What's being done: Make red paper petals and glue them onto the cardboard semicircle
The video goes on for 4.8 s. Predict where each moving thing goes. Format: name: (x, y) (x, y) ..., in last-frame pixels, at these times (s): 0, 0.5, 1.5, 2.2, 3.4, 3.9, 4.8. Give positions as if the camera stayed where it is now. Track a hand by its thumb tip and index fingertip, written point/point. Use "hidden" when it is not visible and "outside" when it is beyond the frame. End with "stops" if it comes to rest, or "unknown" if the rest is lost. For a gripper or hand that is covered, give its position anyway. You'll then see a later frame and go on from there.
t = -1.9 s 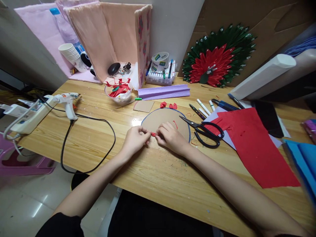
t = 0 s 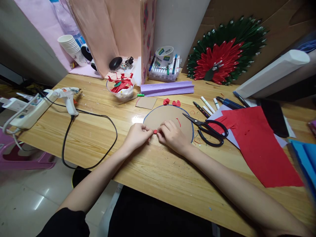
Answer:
left hand: (153, 131)/(152, 136) (153, 131)/(151, 136) (153, 131)/(151, 137) (156, 130)/(154, 130) (153, 132)/(152, 131) (155, 133)/(152, 136) (153, 132)/(152, 135)

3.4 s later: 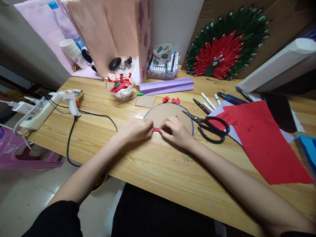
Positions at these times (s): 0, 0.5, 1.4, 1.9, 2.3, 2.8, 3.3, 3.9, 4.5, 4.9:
right hand: (161, 130)/(161, 131) (161, 130)/(162, 131) (154, 130)/(155, 131) (155, 129)/(155, 131) (155, 129)/(155, 131) (155, 129)/(155, 131) (158, 129)/(158, 131) (160, 127)/(160, 129) (163, 125)/(163, 126) (163, 124)/(163, 125)

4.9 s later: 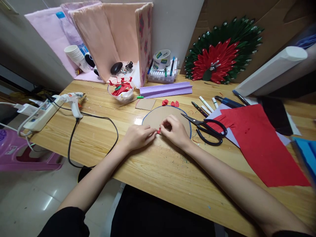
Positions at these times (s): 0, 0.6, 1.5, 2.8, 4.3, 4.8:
cardboard semicircle with blue edge: (166, 120) (166, 120) (166, 120) (160, 99) (164, 94) (165, 96)
folded red paper petal: (159, 132) (157, 131) (157, 130) (148, 114) (150, 107) (153, 106)
left hand: (156, 134)/(155, 132) (153, 132)/(152, 131) (158, 130)/(155, 134) (139, 96)/(142, 101) (158, 107)/(155, 104) (159, 108)/(155, 106)
right hand: (162, 126)/(163, 128) (162, 126)/(162, 127) (163, 124)/(163, 126) (188, 118)/(184, 119) (182, 105)/(180, 103) (181, 108)/(178, 106)

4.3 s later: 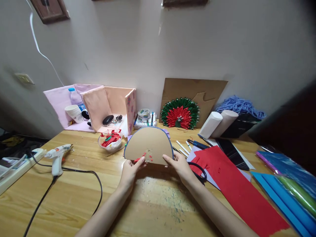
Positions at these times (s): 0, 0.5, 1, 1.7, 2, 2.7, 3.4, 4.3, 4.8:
cardboard semicircle with blue edge: (149, 146) (150, 148) (151, 149) (138, 146) (134, 137) (167, 174) (172, 174) stops
black scissors: (195, 170) (195, 170) (195, 170) (195, 170) (184, 168) (200, 162) (209, 162) (209, 162) hidden
folded red paper petal: (138, 161) (141, 159) (142, 160) (131, 156) (129, 150) (157, 184) stops
small red paper piece: (157, 149) (157, 149) (157, 149) (157, 149) (157, 149) (157, 149) (166, 141) (177, 149) (178, 151)
left hand: (145, 158)/(142, 154) (146, 158)/(142, 155) (146, 159)/(144, 161) (127, 150)/(124, 147) (122, 147)/(121, 141) (148, 166)/(142, 159) (166, 141)/(166, 143) (181, 152)/(178, 144) (182, 153)/(180, 154)
right hand: (163, 155)/(162, 152) (163, 158)/(161, 155) (164, 160)/(160, 156) (199, 169)/(200, 169) (194, 175)/(191, 173) (205, 168)/(204, 163) (191, 159)/(189, 156) (181, 149)/(180, 149) (182, 149)/(183, 144)

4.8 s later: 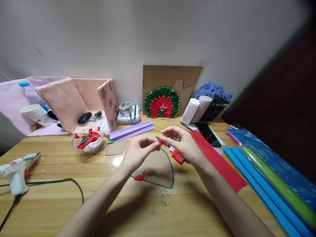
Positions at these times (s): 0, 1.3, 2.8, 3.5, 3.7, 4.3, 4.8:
black scissors: hidden hidden (182, 147) (192, 153) (186, 161) (186, 166) (185, 165)
small red paper piece: (160, 142) (158, 140) (153, 138) (173, 131) (176, 134) (179, 139) (179, 139)
left hand: (162, 143)/(161, 145) (159, 141)/(156, 142) (154, 137)/(154, 139) (175, 131)/(172, 132) (177, 134)/(175, 134) (180, 138)/(178, 139) (180, 138)/(177, 139)
right hand: (161, 139)/(163, 134) (159, 143)/(161, 143) (185, 151)/(185, 151) (185, 149)/(182, 153) (191, 154)/(171, 159) (188, 161)/(164, 164) (186, 162)/(168, 170)

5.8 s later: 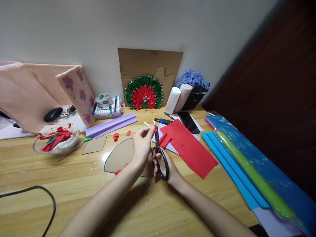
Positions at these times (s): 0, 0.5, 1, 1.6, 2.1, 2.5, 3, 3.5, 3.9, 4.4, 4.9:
black scissors: (159, 154) (159, 154) (161, 153) (169, 144) (174, 139) (179, 137) stops
small red paper piece: (155, 129) (154, 129) (156, 129) (152, 129) (151, 130) (158, 140) (160, 140) (160, 140) (161, 140) (163, 140) (164, 140)
left hand: (157, 127)/(156, 129) (156, 126)/(156, 129) (157, 128)/(157, 130) (155, 125)/(154, 129) (155, 135)/(156, 129) (162, 143)/(163, 138) (164, 143)/(165, 141) (163, 143)/(166, 140) (163, 143)/(166, 139) (165, 143)/(169, 138) (164, 142)/(167, 140)
right hand: (157, 153)/(150, 155) (157, 154)/(150, 156) (156, 153)/(152, 156) (164, 141)/(164, 149) (175, 141)/(178, 138) (164, 139)/(163, 137) (163, 141)/(163, 140) (163, 143)/(163, 140) (164, 143)/(164, 139) stops

